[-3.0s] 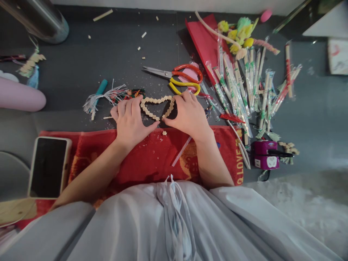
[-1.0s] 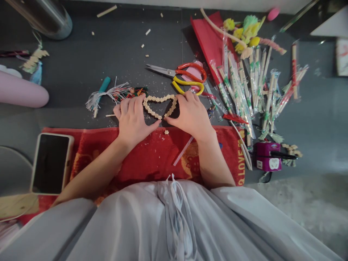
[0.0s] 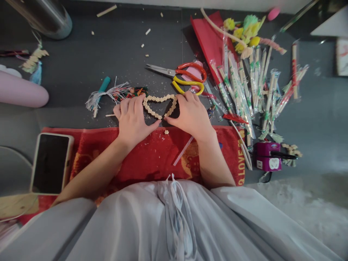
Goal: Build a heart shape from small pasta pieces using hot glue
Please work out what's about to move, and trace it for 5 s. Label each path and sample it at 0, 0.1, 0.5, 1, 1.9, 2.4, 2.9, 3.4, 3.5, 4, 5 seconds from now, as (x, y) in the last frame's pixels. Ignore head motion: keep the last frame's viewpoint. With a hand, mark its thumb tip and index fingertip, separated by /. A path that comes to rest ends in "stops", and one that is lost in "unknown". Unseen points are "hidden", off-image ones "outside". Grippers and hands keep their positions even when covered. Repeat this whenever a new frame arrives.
right hand: (164, 115)/(172, 102) (165, 116)/(172, 102) (166, 117)/(172, 102) (168, 119)/(173, 101) (167, 117)/(172, 102) (166, 114)/(169, 97) (166, 116)/(171, 101) (166, 116)/(171, 101) (166, 115)/(171, 100) (167, 115)/(171, 100) (181, 124)/(176, 127)

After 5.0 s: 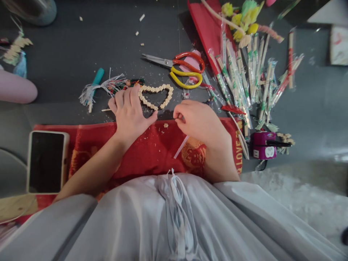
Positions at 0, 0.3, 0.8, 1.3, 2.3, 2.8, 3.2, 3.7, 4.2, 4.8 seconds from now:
small flower-shaped pasta piece: (166, 125) (166, 125) (163, 111) (160, 109) stops
right hand: (180, 117)/(175, 120) (170, 126)/(167, 125) (165, 111)/(162, 112) (162, 109)/(159, 109) (164, 107)/(160, 113) (165, 107)/(160, 109) stops

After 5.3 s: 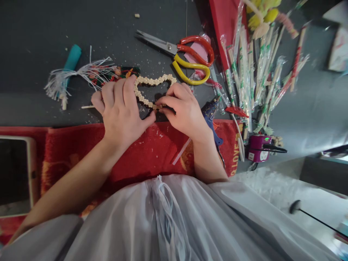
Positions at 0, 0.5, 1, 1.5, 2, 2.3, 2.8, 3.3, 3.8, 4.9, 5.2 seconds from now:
blue hot glue gun: (210, 118) (210, 118) (210, 118) (210, 118) (210, 118) (210, 118) (204, 120) (236, 125) (209, 118) (195, 110) (196, 109)
left hand: (153, 111)/(137, 80) (154, 110)/(138, 79) (156, 109)/(137, 78) (159, 108)/(136, 78) (154, 110)/(136, 78) (150, 110)/(136, 77) (151, 108)/(135, 73) (151, 109)/(132, 73) (152, 110)/(135, 75) stops
right hand: (162, 106)/(157, 109) (162, 106)/(156, 108) (163, 108)/(157, 110) (164, 109)/(158, 111) (178, 106)/(174, 109) (210, 125)/(212, 120) (205, 130)/(209, 123) (227, 135)/(216, 134) (202, 125)/(196, 134) (191, 116)/(188, 128) (190, 116)/(189, 129)

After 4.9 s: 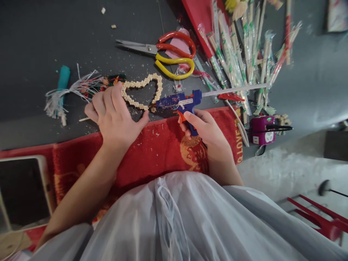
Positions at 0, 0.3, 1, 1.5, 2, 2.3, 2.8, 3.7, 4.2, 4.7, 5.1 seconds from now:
blue hot glue gun: (182, 104) (183, 103) (183, 103) (183, 104) (184, 104) (203, 102) (206, 110) (210, 105) stops
right hand: (179, 111)/(181, 123) (179, 111)/(182, 123) (177, 113)/(183, 124) (178, 112)/(184, 124) (179, 113)/(183, 123) (199, 115)/(199, 123) (202, 121)/(203, 105) (156, 111)/(157, 113) (158, 108)/(156, 113) (156, 105)/(155, 112) (155, 105)/(153, 109)

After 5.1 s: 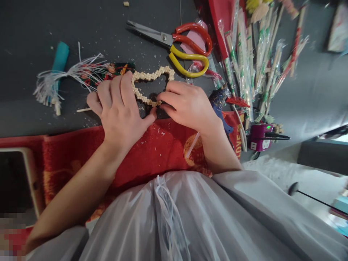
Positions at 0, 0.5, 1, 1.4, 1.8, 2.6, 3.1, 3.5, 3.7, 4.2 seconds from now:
left hand: (158, 110)/(133, 76) (154, 109)/(136, 75) (155, 109)/(127, 72) (156, 108)/(134, 70) (153, 108)/(136, 72) (150, 108)/(144, 79) (152, 108)/(153, 103) (151, 107)/(153, 103) (152, 107)/(155, 103) (149, 107)/(149, 98)
right hand: (164, 101)/(160, 106) (161, 101)/(158, 106) (161, 101)/(160, 103) (162, 100)/(158, 106) (164, 103)/(158, 100) (186, 102)/(179, 98) (169, 99)/(161, 99) (170, 100)/(162, 102) (170, 100)/(162, 103) (166, 103)/(159, 103)

